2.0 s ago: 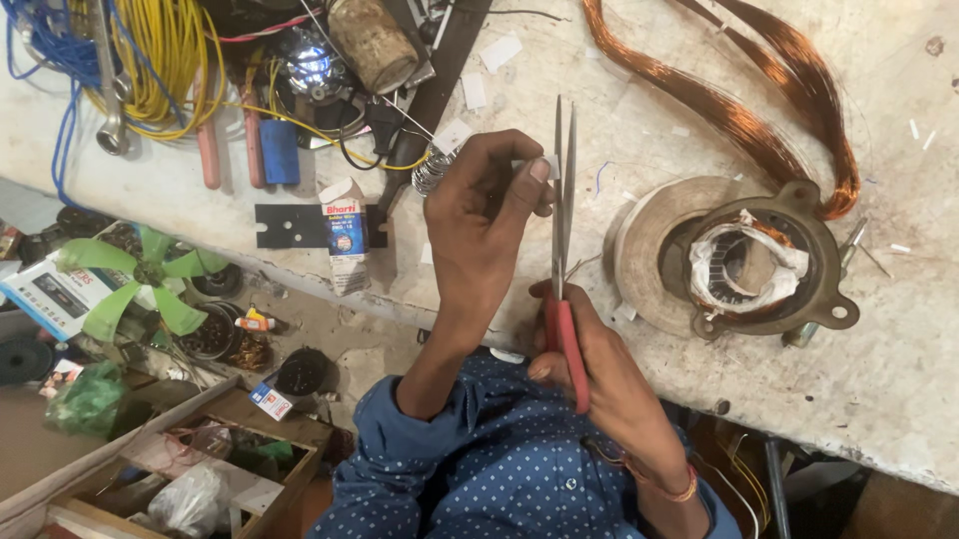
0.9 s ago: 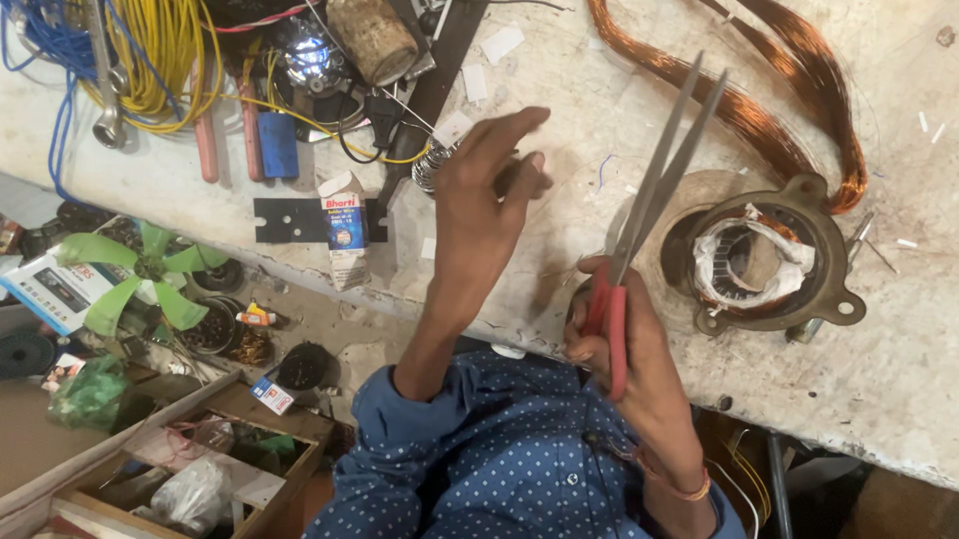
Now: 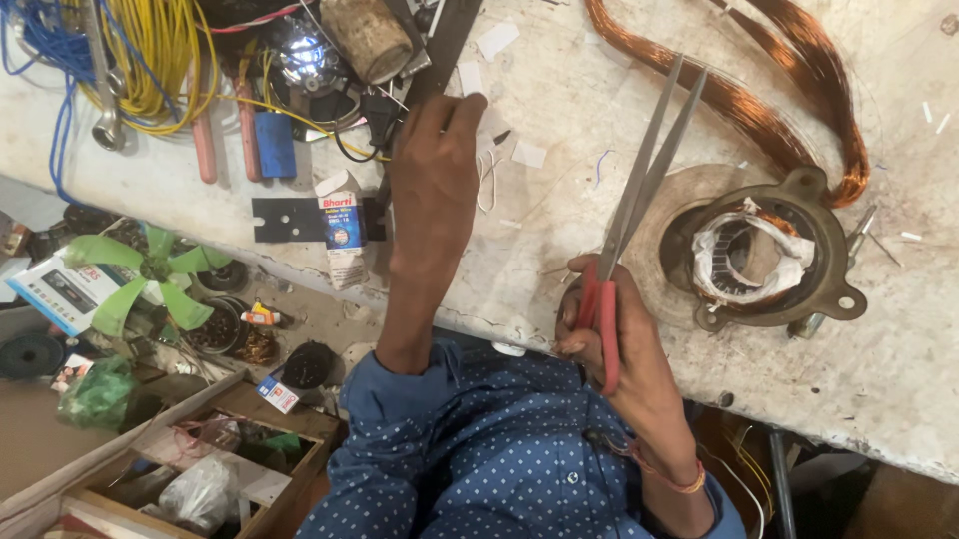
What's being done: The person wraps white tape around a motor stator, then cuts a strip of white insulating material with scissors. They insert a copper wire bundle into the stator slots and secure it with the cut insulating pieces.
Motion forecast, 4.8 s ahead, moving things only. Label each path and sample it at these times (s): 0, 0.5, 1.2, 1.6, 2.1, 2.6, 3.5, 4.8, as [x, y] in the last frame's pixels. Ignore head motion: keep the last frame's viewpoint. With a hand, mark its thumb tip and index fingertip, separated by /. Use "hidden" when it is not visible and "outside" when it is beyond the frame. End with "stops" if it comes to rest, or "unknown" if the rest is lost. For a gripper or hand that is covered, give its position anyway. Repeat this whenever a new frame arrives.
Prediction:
red-handled scissors: [610, 265] [570, 283] [576, 281] [577, 280] [575, 279] [567, 279] [609, 268] [555, 291]
small white insulating piece: hidden [545, 142] [558, 161] [564, 171] [561, 175] [544, 170] [531, 124] [531, 124]
left hand: [467, 134]/[479, 97] [523, 152]/[535, 124] [544, 172]/[555, 140] [544, 182]/[555, 153] [533, 187]/[553, 150] [515, 183]/[537, 151] [469, 182]/[458, 141] [529, 151]/[518, 143]
right hand: [552, 331]/[570, 274] [526, 369]/[548, 309] [530, 366]/[551, 313] [529, 366]/[553, 308] [528, 363]/[552, 303] [536, 358]/[547, 309] [562, 348]/[575, 284] [515, 387]/[530, 312]

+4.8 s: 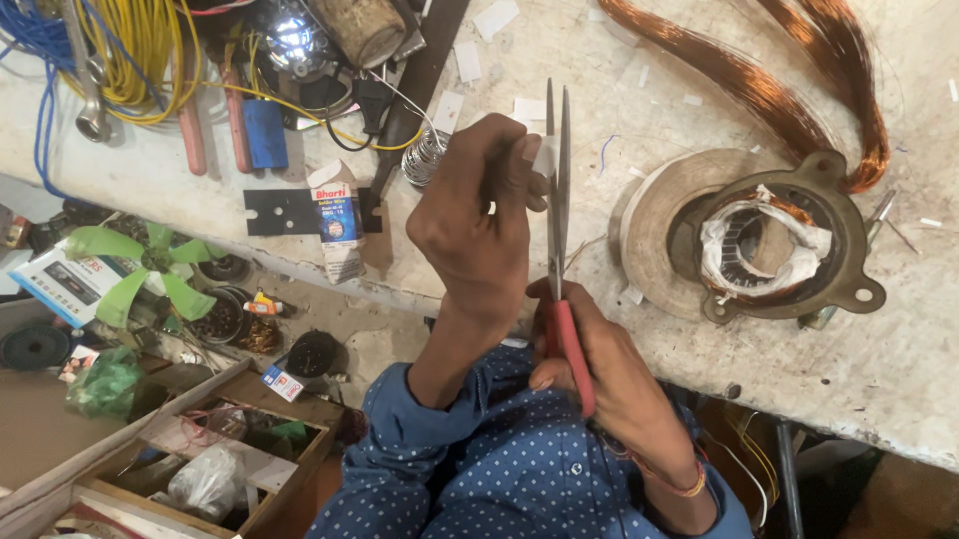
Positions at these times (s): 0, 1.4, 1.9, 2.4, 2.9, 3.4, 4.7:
small white insulating piece: [545, 157] [548, 161] [549, 163] [545, 163] [542, 163] [544, 164] [490, 164]
left hand: [529, 137]/[518, 129] [524, 165]/[521, 144] [534, 169]/[524, 148] [526, 168]/[522, 144] [523, 169]/[519, 144] [525, 169]/[521, 145] [455, 127]/[467, 97]
right hand: [517, 380]/[532, 303] [513, 372]/[545, 297] [517, 368]/[548, 305] [517, 366]/[550, 292] [520, 359]/[556, 296] [523, 356]/[556, 294] [934, 366]/[924, 339]

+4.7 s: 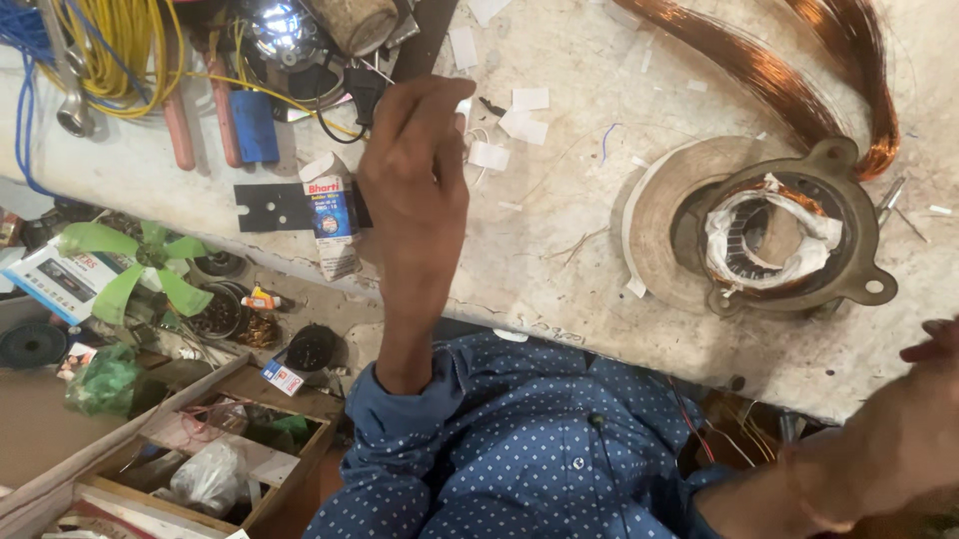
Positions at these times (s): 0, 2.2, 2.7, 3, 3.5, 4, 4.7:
copper wire coil: [854, 33] hidden hidden hidden [638, 452] [610, 497] [752, 356]
right hand: [938, 354]/[928, 327] [934, 210]/outside outside outside [886, 462]/[877, 349] [700, 368]/[620, 280] [787, 359]/[719, 246]

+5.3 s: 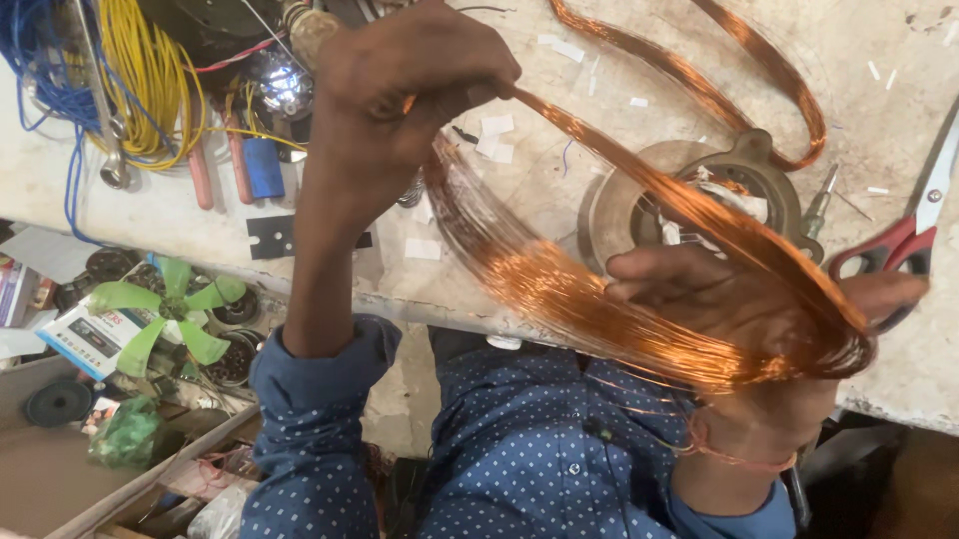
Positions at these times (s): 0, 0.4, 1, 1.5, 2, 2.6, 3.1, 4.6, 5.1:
copper wire coil: [629, 262] [542, 276] [521, 315] [567, 298] [581, 289] [567, 293] [564, 309] [479, 302] [499, 285]
left hand: [499, 81]/[503, 75] [480, 149]/[501, 155] [469, 221]/[505, 220] [444, 183]/[439, 110] [448, 163]/[484, 139] [450, 174]/[467, 139] [413, 184]/[441, 215] [329, 119]/[355, 161] [327, 114]/[344, 161]
right hand: [835, 315]/[675, 256] [778, 383]/[638, 285] [698, 377]/[624, 378] [771, 374]/[735, 398] [786, 366]/[759, 394] [779, 367]/[745, 396] [811, 354]/[768, 368] [661, 376]/[647, 323] [662, 360]/[654, 321]

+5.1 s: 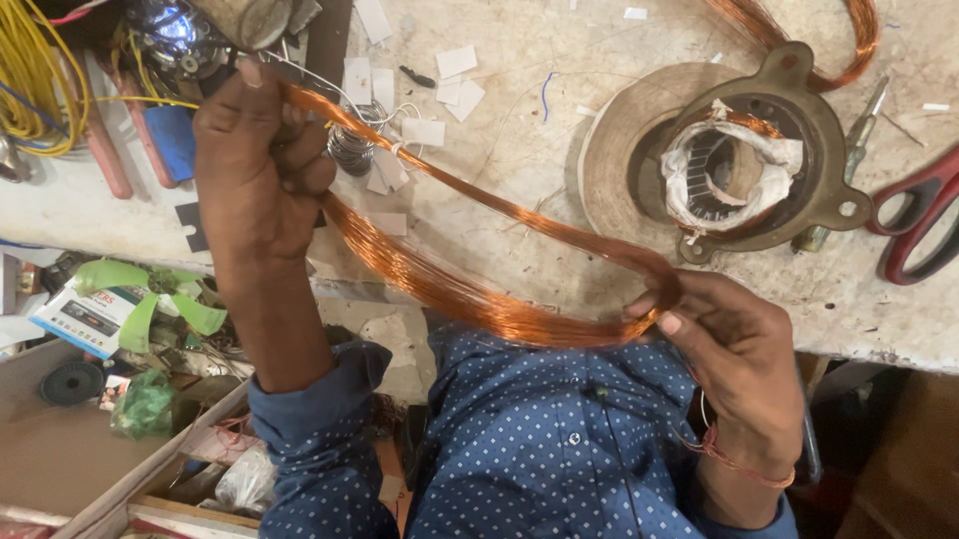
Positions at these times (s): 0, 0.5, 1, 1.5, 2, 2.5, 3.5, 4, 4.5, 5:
copper wire coil: [479, 255] [486, 234] [493, 228] [485, 230] [479, 228] [486, 229] [505, 269] [540, 311] [572, 304] [577, 254]
left hand: [243, 66]/[279, 122] [259, 58]/[291, 108] [273, 62]/[301, 118] [266, 65]/[296, 116] [274, 66]/[302, 129] [288, 67]/[321, 116] [315, 123]/[346, 162] [374, 149]/[408, 184] [384, 153]/[513, 50] outside
right hand: [666, 318]/[657, 276] [700, 297]/[675, 266] [699, 280]/[686, 257] [705, 268]/[703, 249] [831, 331]/[815, 321] [933, 375]/[912, 315] [578, 331]/[651, 227] [683, 327]/[659, 317] [809, 354]/[778, 326] [702, 284]/[686, 270]

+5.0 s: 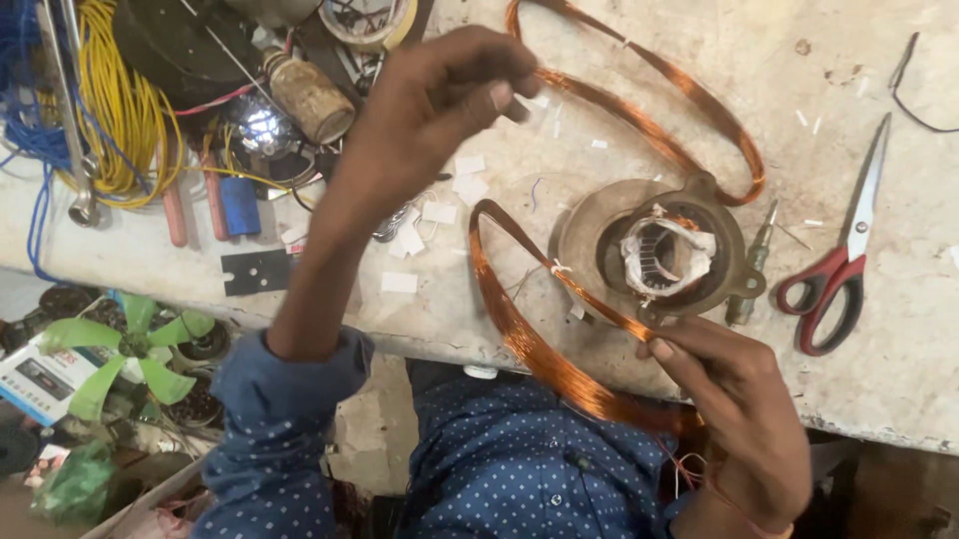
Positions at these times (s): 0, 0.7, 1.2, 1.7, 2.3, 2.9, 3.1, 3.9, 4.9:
copper wire coil: [557, 322] [558, 318] [553, 317] [541, 278] [552, 255] [556, 274] [558, 270] [507, 255] [547, 245]
motor stator in round metal housing: [674, 253] [674, 253] [674, 253] [674, 253] [674, 253] [674, 253] [674, 253] [658, 256] [702, 257]
left hand: [515, 98]/[525, 58] [543, 151]/[530, 91] [478, 80]/[453, 27] [612, 316]/[651, 281] [617, 304]/[646, 280] [591, 286]/[619, 286] [582, 266]/[612, 270] [624, 252]/[632, 241] [665, 240]/[654, 243]
right hand: [660, 349]/[647, 339] [640, 345]/[633, 340] [632, 340]/[625, 333] [658, 330]/[649, 323] [664, 316]/[664, 304] [717, 310]/[724, 299] [752, 288]/[762, 269] [759, 286]/[715, 265] [800, 288]/[766, 313]

